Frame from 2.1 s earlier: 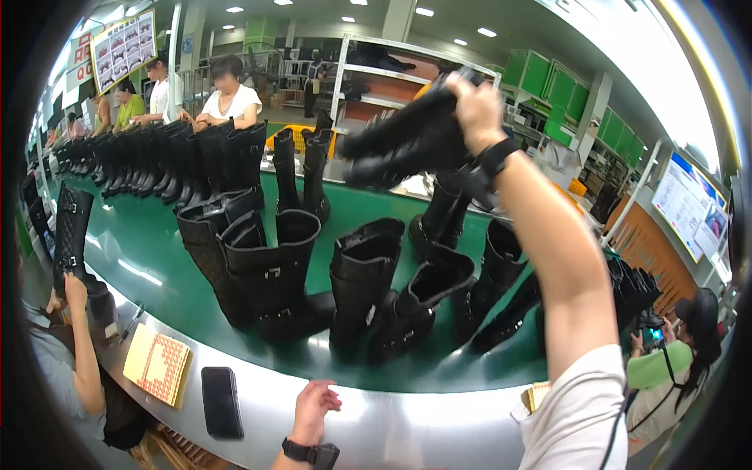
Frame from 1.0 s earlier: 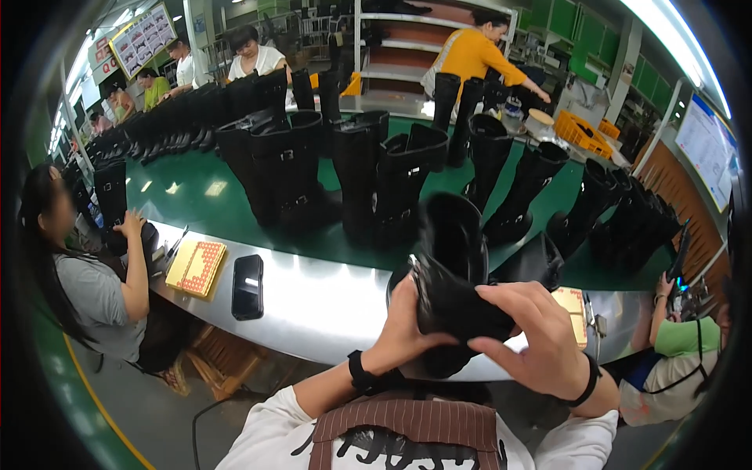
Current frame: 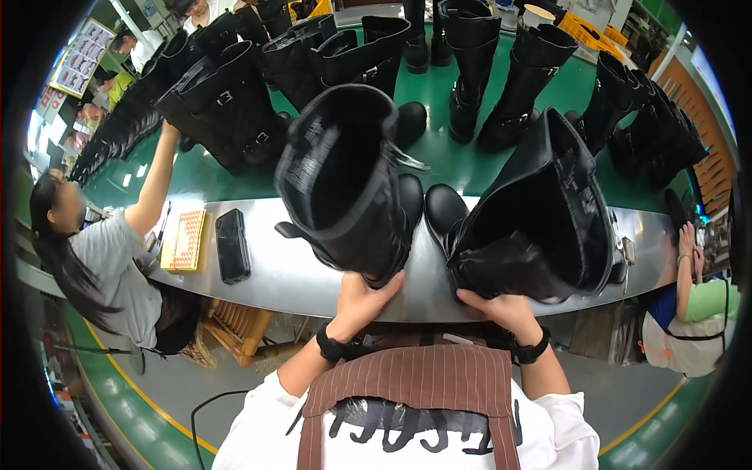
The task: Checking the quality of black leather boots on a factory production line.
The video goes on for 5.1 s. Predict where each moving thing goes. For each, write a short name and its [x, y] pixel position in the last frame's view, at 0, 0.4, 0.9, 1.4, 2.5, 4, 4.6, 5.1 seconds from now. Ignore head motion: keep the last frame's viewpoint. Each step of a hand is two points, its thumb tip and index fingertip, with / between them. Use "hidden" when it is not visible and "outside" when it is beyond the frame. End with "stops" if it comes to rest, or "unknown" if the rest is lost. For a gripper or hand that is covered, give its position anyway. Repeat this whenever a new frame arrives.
black quilted leather boot: [353, 194] [334, 226] [345, 232] [340, 230] [301, 199] [299, 199] [367, 227] [355, 232]
black quilted leather boot: [529, 223] [522, 229] [528, 232] [516, 231] [548, 216] [554, 208] [548, 233] [538, 236]
left hand: [404, 279]/[387, 255] [390, 266]/[396, 236] [396, 275]/[406, 245] [394, 272]/[398, 247] [466, 264]/[465, 253] [369, 281]/[337, 253] [423, 263]/[433, 240] [409, 267]/[422, 243]
right hand: [463, 299]/[472, 269] [482, 282]/[475, 254] [496, 286]/[472, 262] [485, 280]/[468, 271] [481, 289]/[493, 264] [493, 277]/[500, 248] [529, 262]/[503, 246] [522, 269]/[493, 250]

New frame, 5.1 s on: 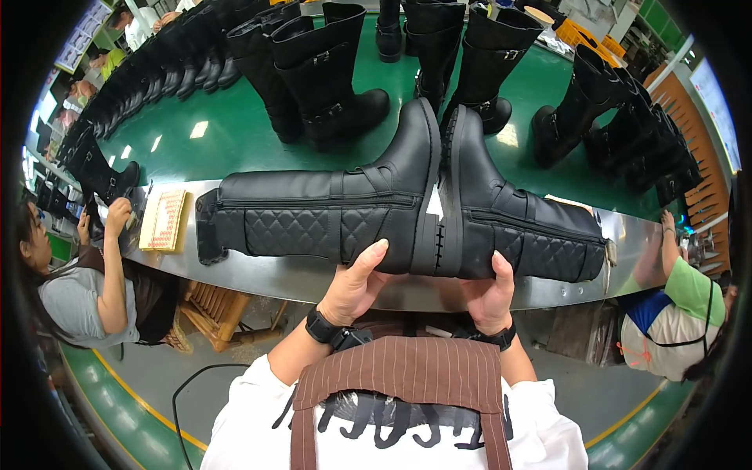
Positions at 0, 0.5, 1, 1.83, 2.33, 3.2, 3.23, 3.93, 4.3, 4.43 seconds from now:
black quilted leather boot: [331, 211] [306, 219] [338, 242] [484, 201] [399, 112] [403, 121] [403, 120] [396, 126] [413, 135] [419, 144]
black quilted leather boot: [515, 223] [546, 239] [422, 229] [581, 196] [500, 127] [489, 123] [489, 122] [489, 134] [498, 178] [512, 196]
left hand: [382, 246]/[397, 224] [337, 290]/[344, 253] [394, 280]/[392, 241] [373, 210]/[407, 210] [350, 204]/[388, 192] [356, 203]/[376, 189] [355, 203]/[375, 189] [351, 212]/[361, 193] [354, 223]/[387, 215] [358, 226]/[389, 220]
right hand: [497, 255]/[469, 236] [518, 302]/[512, 257] [443, 259]/[450, 211] [490, 224]/[457, 210] [523, 228]/[489, 212] [511, 226]/[484, 211] [510, 226]/[484, 211] [495, 237]/[475, 219] [448, 270]/[495, 204] [532, 254]/[627, 173]

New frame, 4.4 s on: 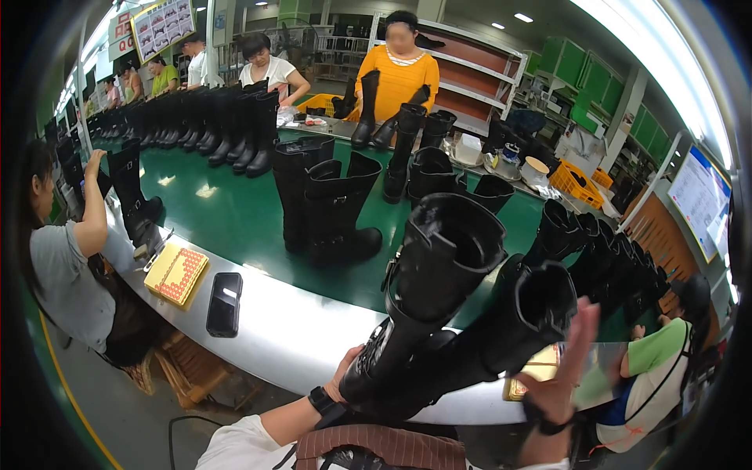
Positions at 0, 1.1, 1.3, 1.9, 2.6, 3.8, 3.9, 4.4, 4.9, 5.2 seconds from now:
black quilted leather boot: [421, 288] [478, 331] [480, 330] [495, 336] [513, 102] [460, 159] stops
black quilted leather boot: [488, 335] [522, 275] [526, 273] [538, 276] [527, 124] [479, 188] stops
left hand: [360, 344]/[387, 344] [349, 305]/[394, 309] [379, 323]/[395, 305] [368, 316]/[392, 314] [340, 306]/[346, 309] [330, 300]/[338, 302] [331, 298]/[338, 300] [326, 291]/[329, 290] stops
right hand: [498, 375]/[572, 316] [608, 319]/[632, 282] [613, 317]/[630, 287] [633, 315]/[648, 291] [565, 93]/[577, 99] [513, 269]/[525, 259] [495, 349]/[509, 343] [472, 391]/[477, 403] stops

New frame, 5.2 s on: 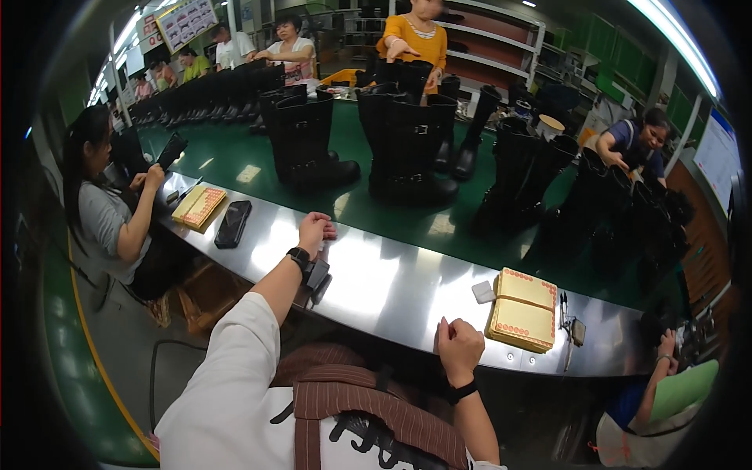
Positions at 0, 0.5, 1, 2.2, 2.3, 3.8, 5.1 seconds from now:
black quilted leather boot: [378, 139] [378, 139] [384, 137] [336, 178] [337, 178] [321, 184] [335, 207]
black quilted leather boot: [417, 153] [417, 153] [412, 153] [464, 216] [468, 223] [488, 232] [488, 232]
left hand: [324, 221]/[327, 218] [385, 180]/[375, 159] [409, 164]/[395, 163] [344, 225]/[352, 207] [340, 225]/[347, 207] [311, 197]/[251, 143] [338, 295]/[332, 279]
right hand: [445, 322]/[451, 337] [446, 327]/[452, 341] [432, 318]/[451, 313] [446, 276]/[456, 265] [450, 282]/[458, 270] [362, 242]/[372, 231] [462, 233]/[515, 211]

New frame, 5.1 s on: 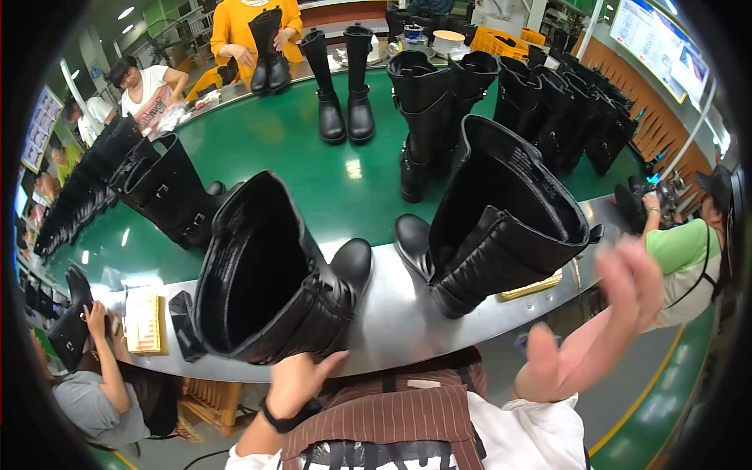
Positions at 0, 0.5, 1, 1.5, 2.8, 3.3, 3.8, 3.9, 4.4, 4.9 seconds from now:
black quilted leather boot: [282, 276] [259, 286] [259, 286] [259, 286] [285, 300] [290, 298] [275, 305] [271, 305] [276, 308] [278, 300]
black quilted leather boot: [493, 229] [485, 231] [497, 217] [496, 238] [472, 265] [470, 261] [424, 273] stops
left hand: [344, 355]/[324, 339] [427, 300]/[421, 278] [430, 293]/[424, 291] [450, 278]/[457, 319] [346, 319]/[355, 292] [351, 317]/[360, 293] [366, 326]/[363, 305] [368, 334]/[364, 308] [378, 342]/[374, 317] [360, 333]/[359, 310]
right hand: [535, 328]/[585, 263] [532, 245]/[586, 232] [451, 321]/[465, 280] [444, 310]/[453, 283] [447, 312]/[420, 299] [448, 306]/[421, 296] [398, 304]/[394, 292] [376, 306]/[368, 294] [378, 313]/[378, 300] [434, 347]/[443, 332]

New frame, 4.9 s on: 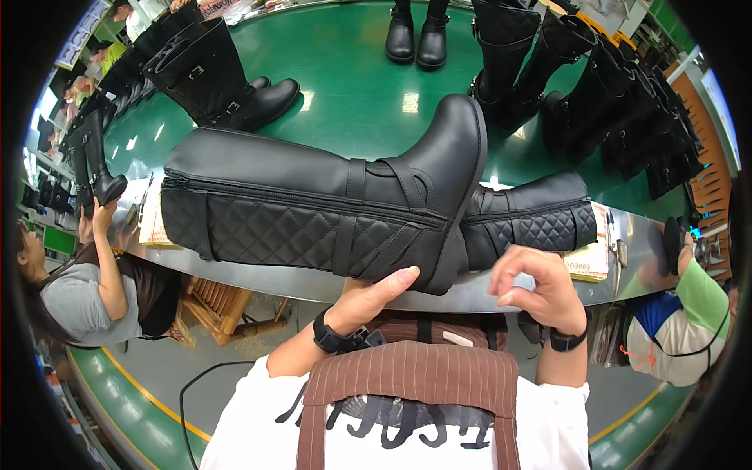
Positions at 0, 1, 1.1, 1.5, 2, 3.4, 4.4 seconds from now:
black quilted leather boot: [329, 209] [275, 210] [263, 194] [272, 161] [278, 176] stops
black quilted leather boot: [523, 221] [543, 224] [555, 225] [580, 234] [563, 274] [491, 282] [512, 302]
small red sticker: hidden hidden hidden hidden hidden [586, 268] [546, 159]
left hand: [411, 271]/[414, 243] [366, 247]/[356, 224] [358, 239]/[345, 222] [349, 245]/[318, 259] [450, 192]/[485, 194] [402, 180]/[443, 181] [427, 181]/[474, 194]
right hand: [489, 311]/[504, 296] [506, 262]/[512, 246] [517, 271]/[523, 254] [542, 283]/[556, 267] [492, 303]/[488, 295] [587, 275]/[591, 271] [560, 186]/[561, 183]

